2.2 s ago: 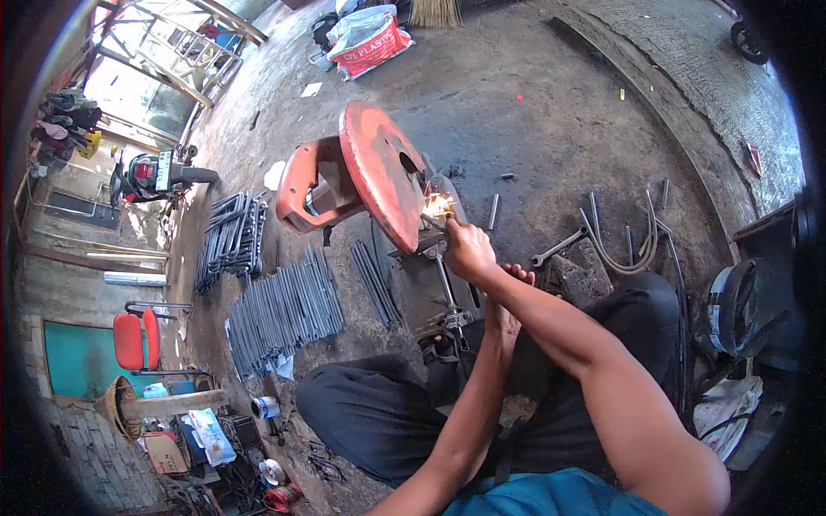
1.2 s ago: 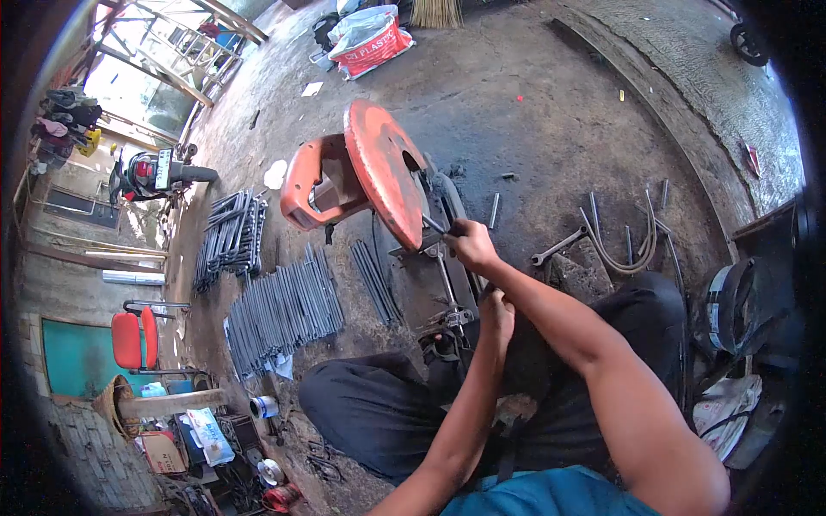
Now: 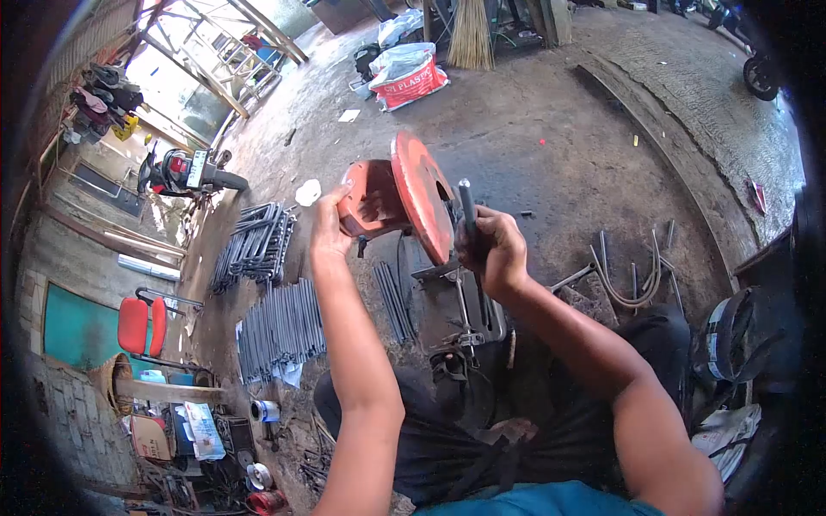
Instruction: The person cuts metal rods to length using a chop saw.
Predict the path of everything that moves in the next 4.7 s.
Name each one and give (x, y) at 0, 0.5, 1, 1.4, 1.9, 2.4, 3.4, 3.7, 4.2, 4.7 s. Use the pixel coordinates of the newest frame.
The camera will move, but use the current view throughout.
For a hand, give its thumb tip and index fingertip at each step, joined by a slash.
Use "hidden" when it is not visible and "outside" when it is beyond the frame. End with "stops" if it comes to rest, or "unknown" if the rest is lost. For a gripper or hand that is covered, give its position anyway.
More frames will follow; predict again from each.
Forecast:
grey metal rod: (474, 258) (467, 265) (470, 261) (479, 258) (508, 271) (485, 285) (487, 295) stops
left hand: (347, 185)/(358, 181) (347, 185)/(362, 184) (346, 185)/(362, 182) (347, 186)/(361, 182) (339, 185)/(361, 184) (495, 297)/(509, 298) (494, 303)/(496, 311) (492, 299)/(498, 309) (486, 303)/(488, 317) (486, 303)/(491, 315)
right hand: (484, 220)/(474, 236) (474, 220)/(469, 246) (474, 222)/(466, 244) (475, 221)/(470, 232) (489, 235)/(491, 239) (473, 263)/(477, 259) (468, 266)/(467, 264) (462, 262)/(461, 270) (463, 264)/(465, 264) (460, 260)/(459, 268)

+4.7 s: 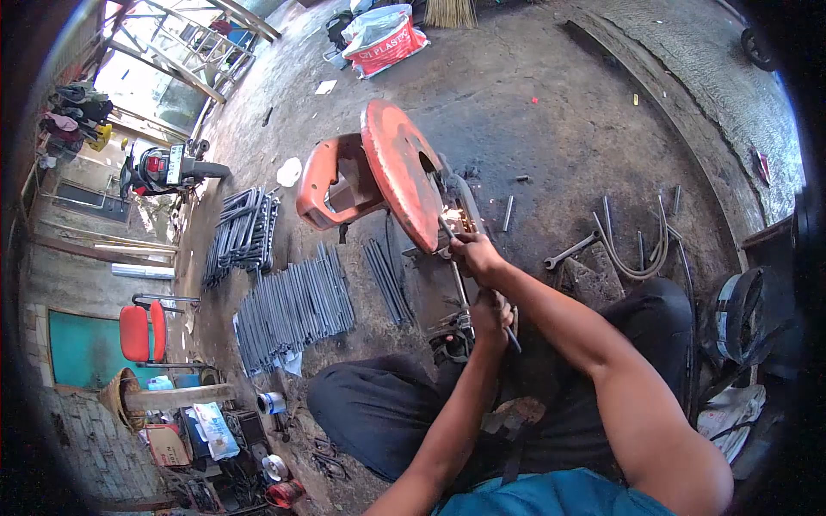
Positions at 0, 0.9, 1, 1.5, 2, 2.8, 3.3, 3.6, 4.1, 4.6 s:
grey metal rod: (480, 277) (474, 261) (471, 257) (453, 260) (457, 251) (452, 246) (511, 243) (508, 247) (484, 270) (486, 276)
left hand: (484, 286)/(490, 300) (482, 288)/(491, 299) (477, 283)/(488, 297) (446, 281)/(470, 290) (454, 280)/(471, 287) (460, 275)/(464, 281) (306, 152)/(324, 155) (308, 157)/(329, 162) (493, 279)/(507, 278) (489, 288)/(500, 285)
right hand: (453, 239)/(452, 248) (475, 222)/(467, 243) (470, 214)/(459, 237) (461, 184)/(445, 230) (461, 180)/(455, 233) (460, 180)/(452, 234) (488, 185)/(486, 212) (474, 203)/(476, 220) (466, 240)/(464, 239) (463, 248)/(464, 245)

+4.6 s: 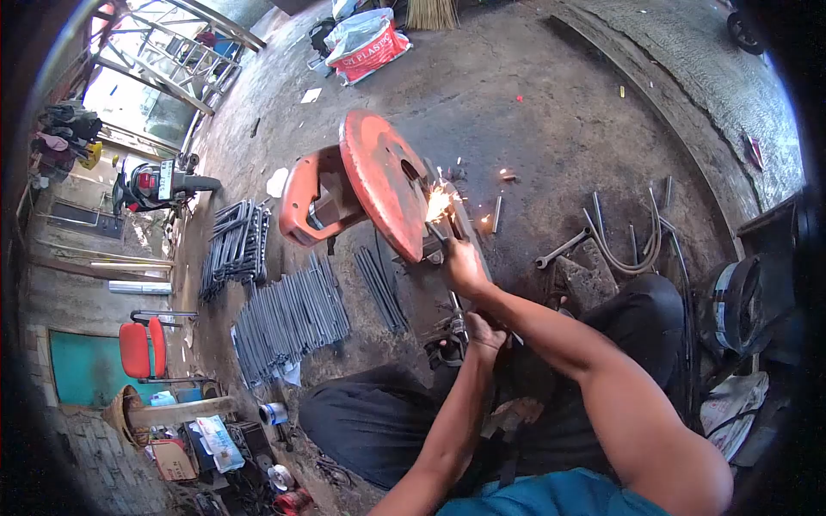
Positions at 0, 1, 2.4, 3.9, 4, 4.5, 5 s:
grey metal rod: (475, 281) (462, 279) (470, 310) (405, 315) (408, 312) (413, 322) (418, 326)
left hand: (478, 293)/(489, 290) (473, 293)/(483, 298) (474, 316)/(487, 320) (405, 340)/(398, 344) (407, 341)/(403, 342) (418, 348)/(407, 350) (428, 352)/(411, 351)
right hand: (450, 254)/(451, 251) (444, 250)/(435, 260) (454, 291)/(452, 292) (463, 169)/(382, 181) unknown

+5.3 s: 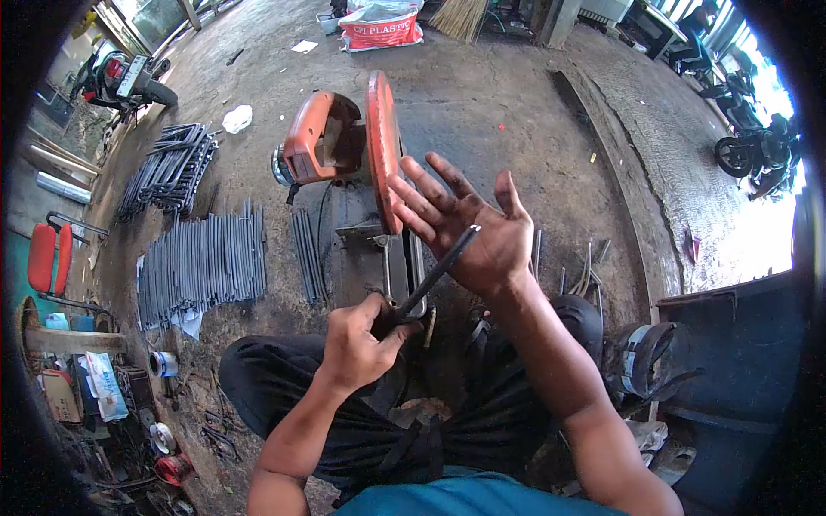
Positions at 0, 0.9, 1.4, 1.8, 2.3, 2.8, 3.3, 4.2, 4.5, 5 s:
grey metal rod: (419, 292) (300, 272) (283, 289) (299, 281) (189, 295) (236, 383) (248, 372) hidden hidden hidden
grey metal rod: hidden hidden hidden hidden hidden hidden hidden (299, 272) (430, 238) (482, 247)
left hand: (411, 323)/(393, 317) (245, 260)/(269, 256) (248, 274)/(273, 265) (265, 271)/(281, 269) (159, 272)/(175, 267) (231, 375)/(235, 372) (272, 293)/(274, 297) (261, 247)/(264, 258) (276, 107)/(295, 136) (321, 106)/(330, 114)
right hand: (511, 168)/(433, 157) (442, 202)/(378, 240) (439, 205)/(361, 248) (444, 200)/(364, 241) (260, 210)/(223, 266) (189, 303)/(212, 319) (285, 230)/(288, 254) (335, 296)/(335, 269) (433, 250)/(435, 262) (489, 223)/(479, 254)

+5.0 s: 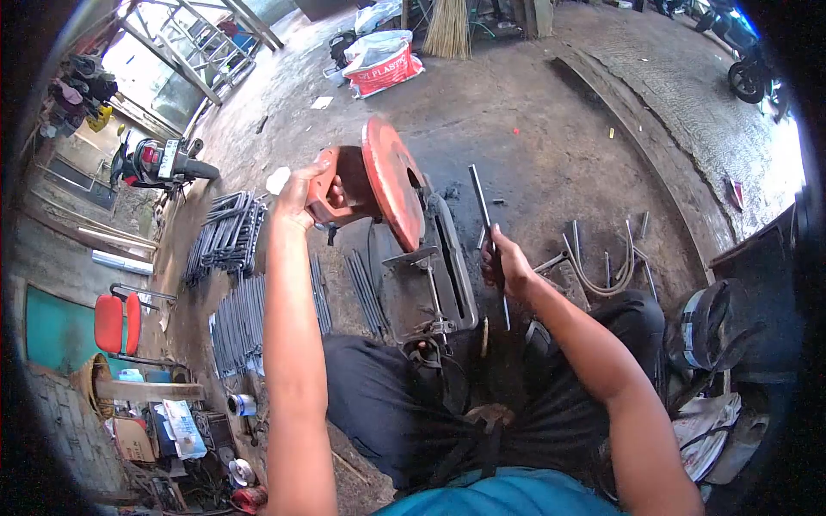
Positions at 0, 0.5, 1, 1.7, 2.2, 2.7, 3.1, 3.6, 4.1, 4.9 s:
grey metal rod: (493, 248) (486, 238) (486, 236) (487, 198) (479, 249) (476, 264) (467, 269) (457, 267) (459, 273) (459, 274)
left hand: (324, 164)/(336, 167) (326, 171)/(339, 169) (327, 155)/(338, 162) (328, 164)/(336, 168) (327, 161)/(337, 166) (321, 158)/(337, 161) (346, 262)/(360, 261) (461, 277)/(468, 272) (462, 284)/(481, 285) (456, 284)/(468, 306)
right hand: (495, 225)/(492, 255) (483, 219)/(481, 249) (477, 220)/(478, 237) (475, 202)/(487, 195) (469, 234)/(478, 252) (468, 242)/(464, 263) (456, 252)/(452, 258) (440, 251)/(443, 252) (435, 236)/(440, 256) (439, 239)/(442, 254)

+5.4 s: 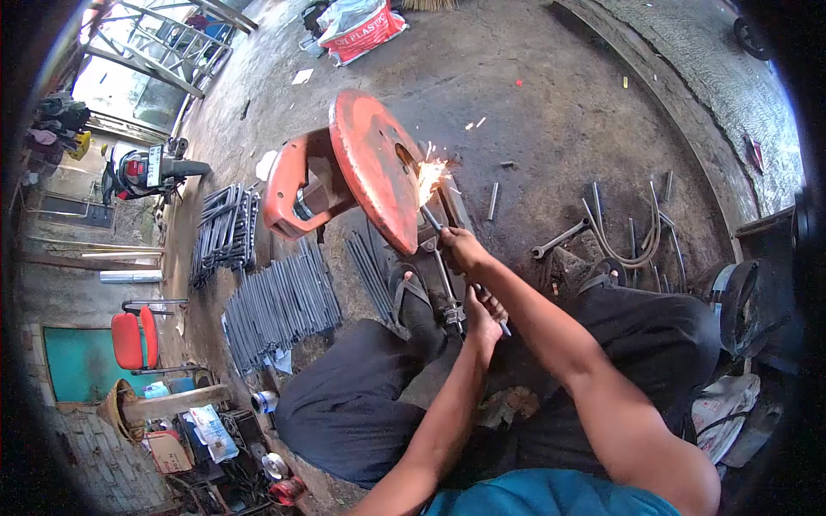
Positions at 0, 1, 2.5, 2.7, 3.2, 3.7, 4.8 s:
grey metal rod: (467, 267) (463, 261) (464, 250) (485, 245) (479, 252) (481, 256) (466, 267)
left hand: (466, 283)/(484, 296) (467, 280)/(483, 270) (451, 277)/(458, 278) (270, 251)/(288, 240) (273, 184)/(288, 171) (275, 181)/(289, 171) (475, 287)/(496, 281)
right hand: (441, 230)/(438, 245) (445, 235)/(447, 238) (450, 244)/(456, 235) (478, 212)/(469, 223) (475, 205)/(465, 236) (471, 208)/(468, 233) (438, 238)/(444, 241)

